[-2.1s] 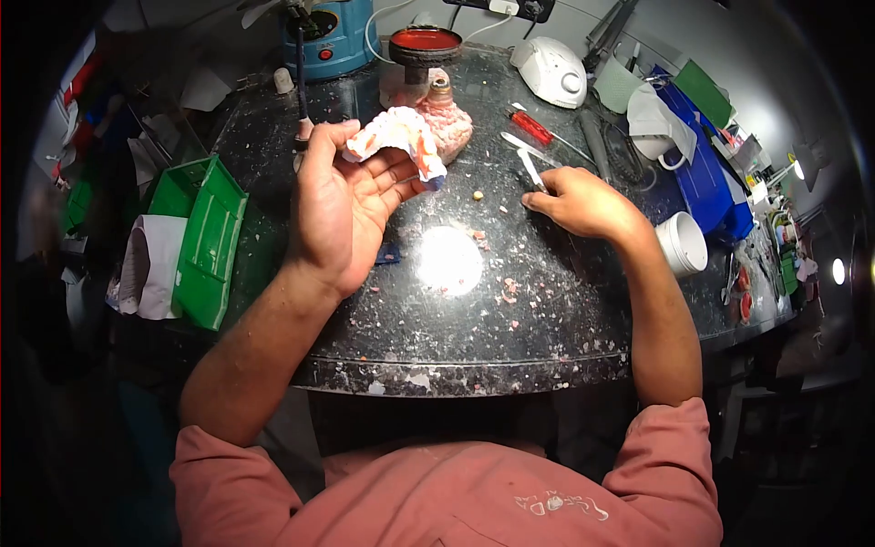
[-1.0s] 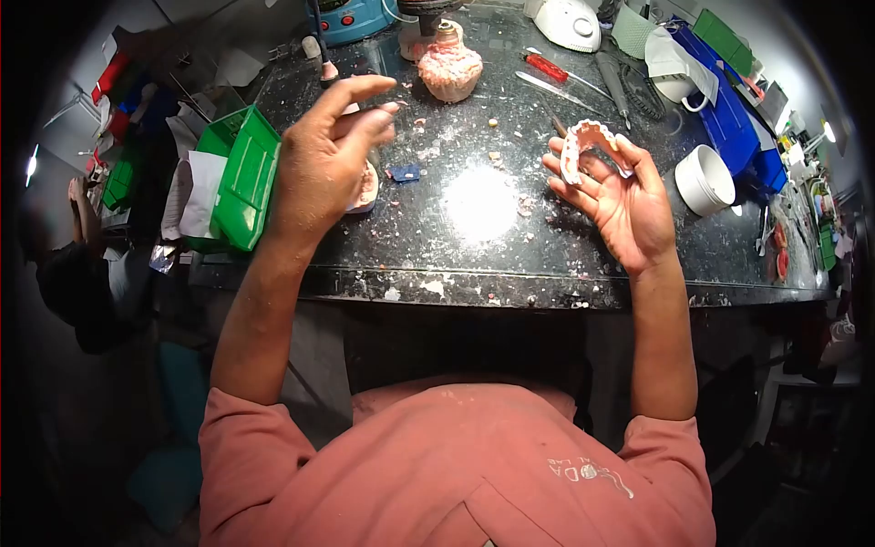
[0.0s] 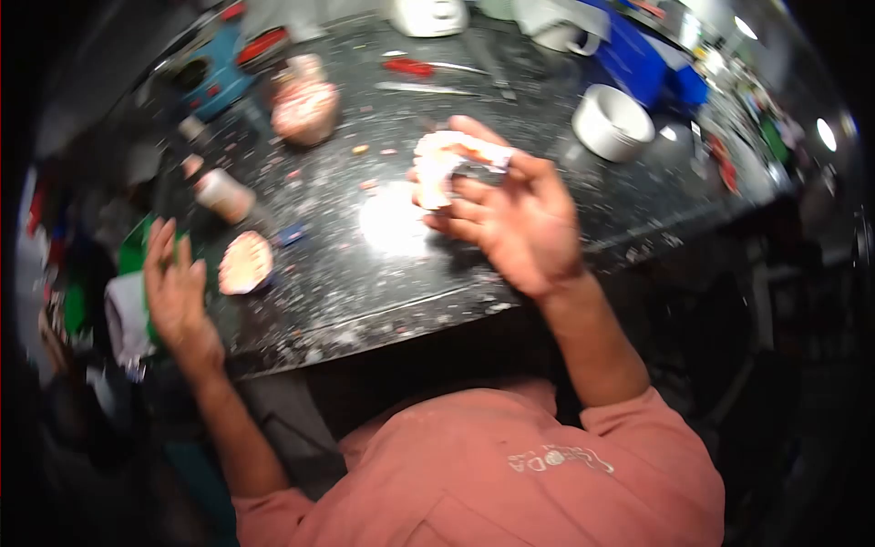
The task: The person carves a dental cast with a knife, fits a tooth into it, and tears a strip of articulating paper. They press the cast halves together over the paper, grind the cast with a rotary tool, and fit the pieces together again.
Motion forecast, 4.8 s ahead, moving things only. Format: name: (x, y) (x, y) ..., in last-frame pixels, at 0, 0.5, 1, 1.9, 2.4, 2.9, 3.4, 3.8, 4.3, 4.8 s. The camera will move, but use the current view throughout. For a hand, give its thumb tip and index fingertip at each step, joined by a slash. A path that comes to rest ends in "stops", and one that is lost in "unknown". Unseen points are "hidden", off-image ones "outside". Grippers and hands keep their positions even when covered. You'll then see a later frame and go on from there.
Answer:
horseshoe-shaped lower dental cast: (451, 157) (436, 193) (456, 212) stops
articulating paper booklet: hidden hidden hidden hidden (525, 308) (424, 268) (398, 252) (384, 251) (389, 240) (393, 241)
left hand: (192, 259)/(164, 228) (181, 277)/(170, 250) (178, 276)/(161, 249) (160, 291)/(166, 275) (513, 366)/(451, 256) (432, 257)/(438, 240) (394, 239)/(396, 215) (401, 242)/(383, 218) (402, 236)/(403, 219) (413, 247)/(398, 225)
right hand: (522, 151)/(453, 134) (441, 204)/(449, 168) (636, 220)/(643, 183) (706, 124)/(707, 128) (589, 261)/(565, 252) (468, 280)/(490, 222) (495, 239)/(475, 220) (429, 245)/(434, 234) (445, 223)/(446, 205) (454, 245)/(455, 214)

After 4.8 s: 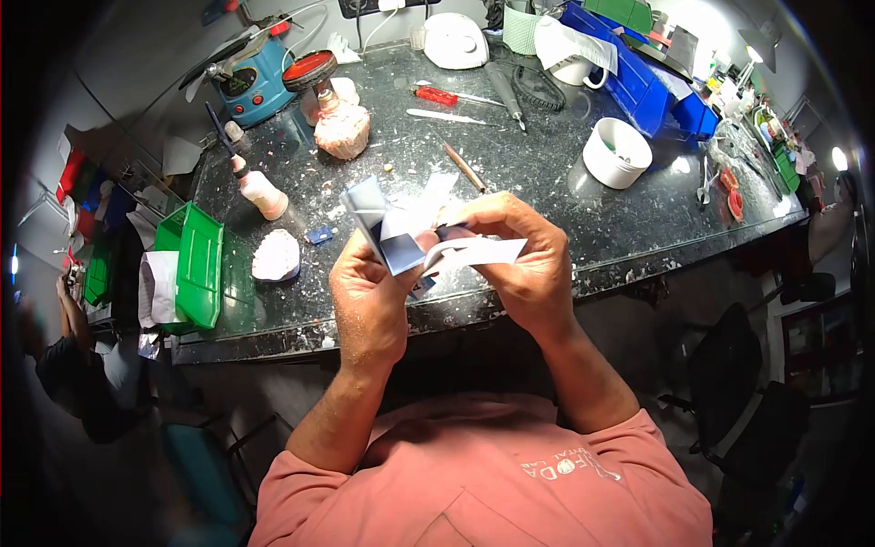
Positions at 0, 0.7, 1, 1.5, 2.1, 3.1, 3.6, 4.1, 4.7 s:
horseshoe-shaped lower dental cast: (465, 224) (465, 224) (465, 224) (465, 224) (465, 224) (436, 210) (455, 198) (427, 199) (364, 274)
upper dental cast with blue base: (276, 257) (276, 257) (276, 257) (276, 257) (276, 257) (241, 262) (299, 256) (326, 249) (326, 274)
articulating paper booklet: (407, 239) (466, 235) (515, 231) (462, 184) (691, 204) hidden hidden hidden hidden
small blue articulating paper piece: hidden hidden hidden (640, 206) hidden (389, 244) stops
left hand: (423, 244)/(413, 227) (469, 240)/(468, 227) (511, 237)/(511, 226) (479, 211)/(478, 199) (579, 273)/(566, 205) (231, 261)/(245, 237) (260, 271)/(298, 225) (283, 274)/(313, 219) (324, 320)/(307, 223)
right hand: (457, 246)/(460, 221) (507, 242)/(505, 224) (545, 233)/(541, 220) (641, 211)/(637, 202) (688, 217)/(685, 207) (443, 231)/(464, 190) (452, 191)/(461, 183) (477, 178)/(419, 187) (368, 338)/(369, 228)

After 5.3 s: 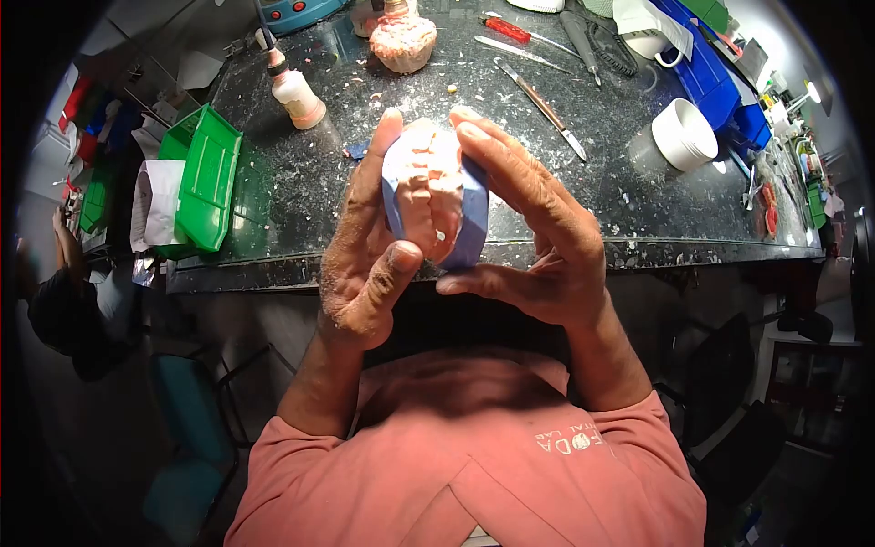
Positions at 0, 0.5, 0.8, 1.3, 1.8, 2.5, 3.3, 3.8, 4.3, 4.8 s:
horseshoe-shaped lower dental cast: (459, 196) (454, 180) (400, 167) (389, 211) (381, 209) (381, 209) (392, 187) (411, 180) (411, 178) (417, 185)
upper dental cast with blue base: (406, 189) (411, 171) (368, 160) (378, 183) (368, 184) (369, 182) (342, 175) (363, 164) (363, 166) (344, 144)
small blue articulating paper piece: (458, 170) (458, 170) (458, 170) (453, 165) (404, 215) hidden hidden hidden hidden hidden
left hand: (412, 256)/(381, 129) (426, 217)/(394, 134) (412, 195)/(382, 133) (373, 235)/(389, 161) (343, 217)/(377, 141) (348, 214)/(381, 137) (331, 237)/(336, 120) (355, 222)/(346, 117) (357, 219)/(352, 117) unknown
right hand: (450, 284)/(470, 139) (439, 265)/(474, 130) (449, 214)/(473, 116) (469, 170)/(471, 165) (421, 219)/(422, 213) (390, 217)/(417, 191) (385, 266)/(415, 128) (403, 263)/(421, 130) (402, 266)/(427, 135) (406, 267)/(431, 133)

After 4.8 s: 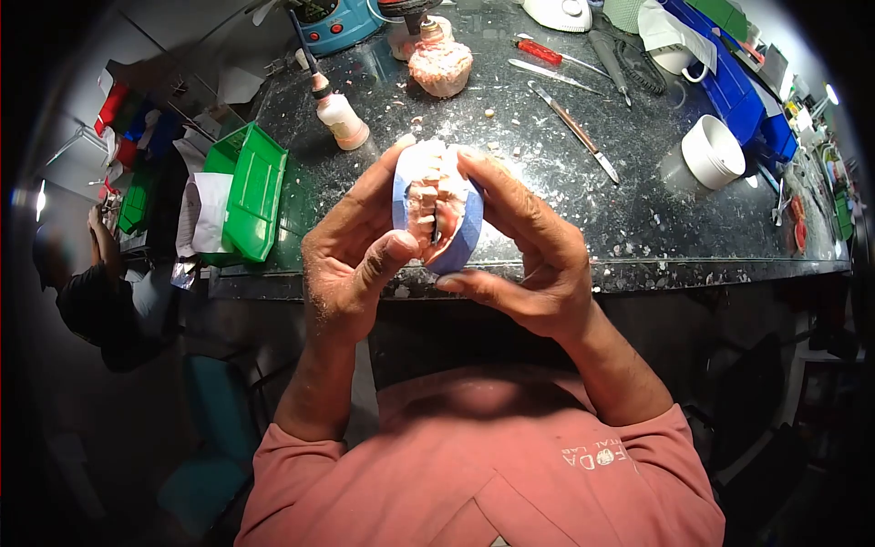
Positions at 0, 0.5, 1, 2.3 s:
horseshoe-shaped lower dental cast: (458, 211) (490, 176) (506, 159) (518, 150)
upper dental cast with blue base: (391, 173) (378, 155) (373, 171) (373, 171)
small blue articulating paper piece: hidden (487, 180) (501, 196) hidden
right hand: (447, 285)/(470, 162) (471, 231)/(516, 154) (494, 214)/(528, 128) (592, 53)/(612, 72)

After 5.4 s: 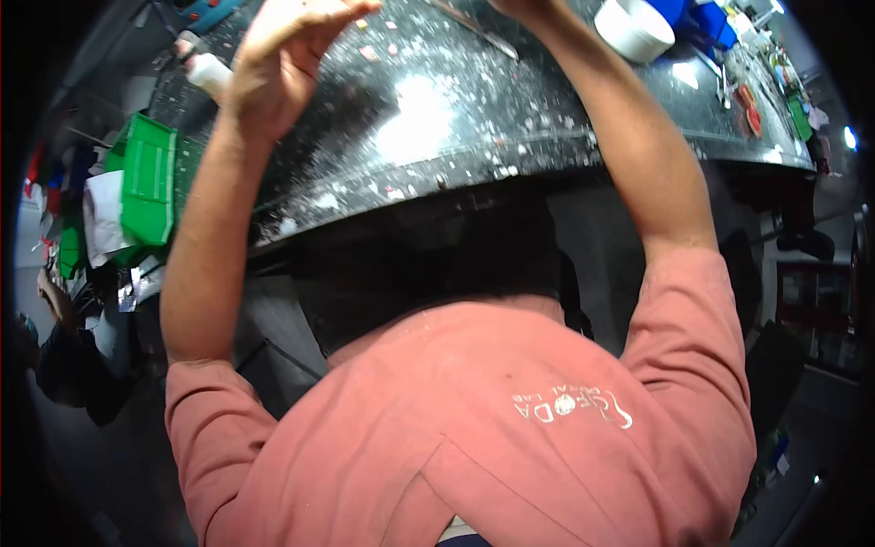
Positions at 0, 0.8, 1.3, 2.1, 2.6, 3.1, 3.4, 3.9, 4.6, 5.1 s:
horseshoe-shaped lower dental cast: hidden (333, 45) (334, 58) (335, 56) (336, 56) (336, 55) (347, 40) (342, 34) stops
gray rotary handpiece: hidden outside outside (376, 3) (372, 0) outside outside outside stops
left hand: outside (399, 77)/outside (393, 76)/(328, 12) (398, 84)/(326, 4) (400, 82)/(326, 5) (401, 71)/(335, 10) (390, 57)/(340, 9) (377, 50)/outside stops
right hand: outside (374, 25)/outside (361, 16)/outside (376, 32)/outside (367, 38)/outside (372, 17)/outside outside outside stops

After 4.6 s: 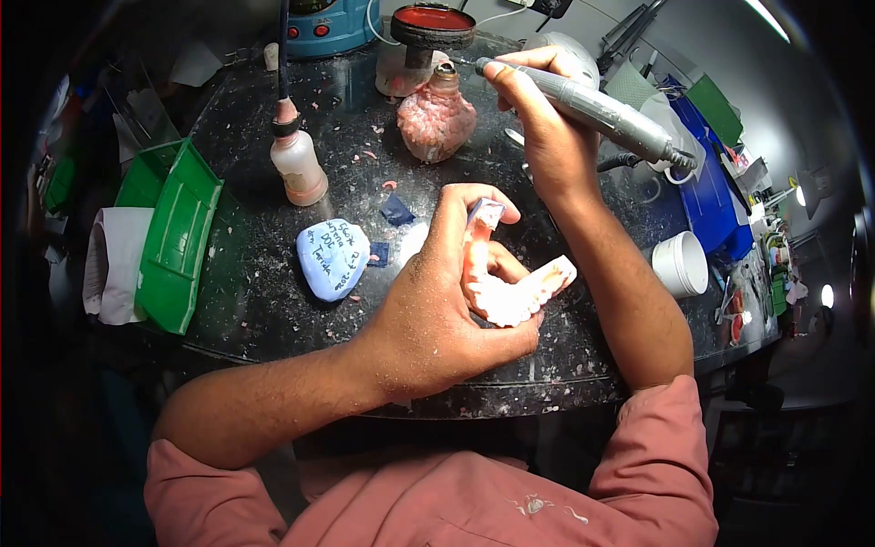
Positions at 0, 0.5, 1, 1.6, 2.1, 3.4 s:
horseshoe-shaped lower dental cast: (509, 278) (509, 277) (509, 277) (510, 278) (510, 279) (486, 360)
gray rotary handpiece: (588, 109) (588, 108) (588, 108) (588, 108) (588, 109) (613, 324)
left hand: (533, 326)/(513, 219) (532, 327)/(513, 221) (532, 327)/(515, 221) (532, 326)/(513, 223) (533, 327)/(514, 222) (498, 397)/(531, 309)

